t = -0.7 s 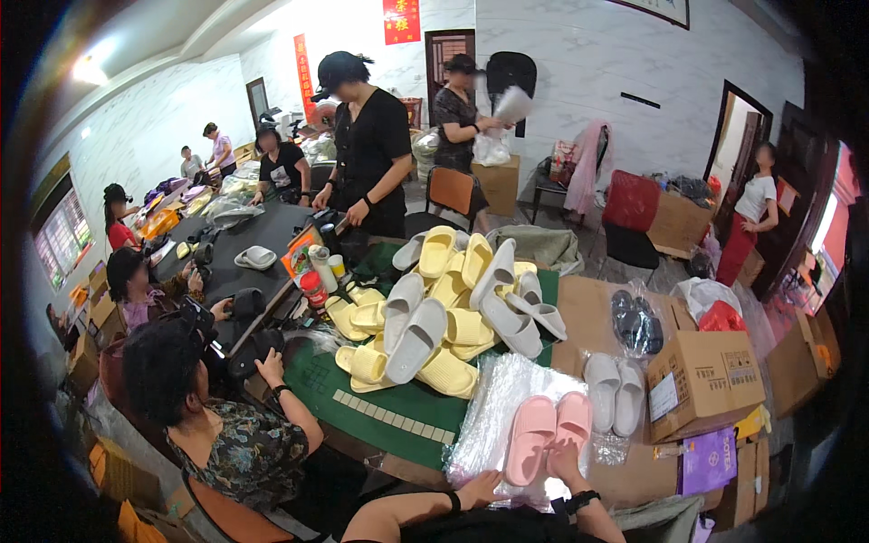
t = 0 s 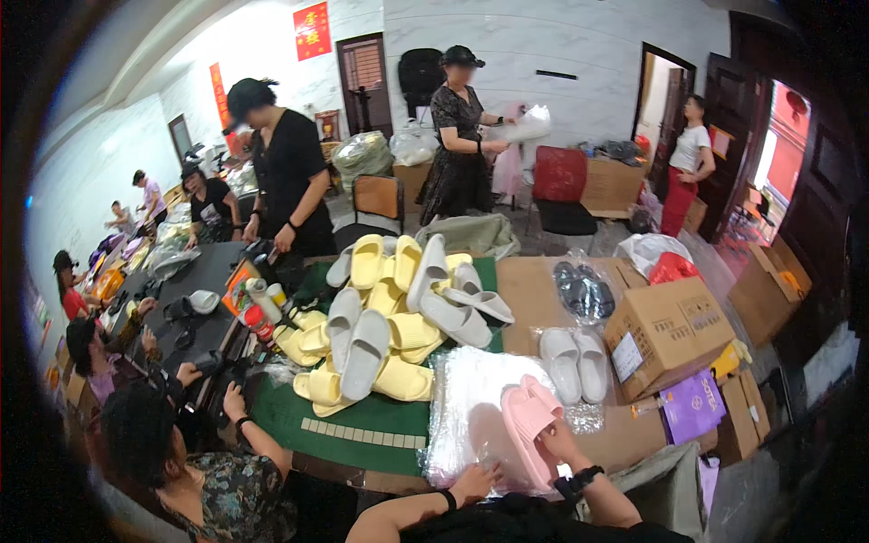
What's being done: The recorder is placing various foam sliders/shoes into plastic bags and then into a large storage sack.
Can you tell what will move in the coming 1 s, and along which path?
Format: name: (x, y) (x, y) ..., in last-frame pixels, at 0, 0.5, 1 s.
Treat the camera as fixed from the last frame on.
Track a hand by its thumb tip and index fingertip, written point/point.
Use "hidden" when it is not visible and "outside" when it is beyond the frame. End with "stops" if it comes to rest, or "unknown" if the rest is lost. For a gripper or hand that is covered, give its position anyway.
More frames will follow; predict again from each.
pair of pink foam sliders: (534, 426) (537, 468) (535, 474)
left hand: (490, 486)/(500, 473) (495, 465)/(496, 444) (486, 456)/(487, 447)
right hand: (539, 432)/(543, 419) (554, 475)/(543, 468) (560, 480)/(548, 471)

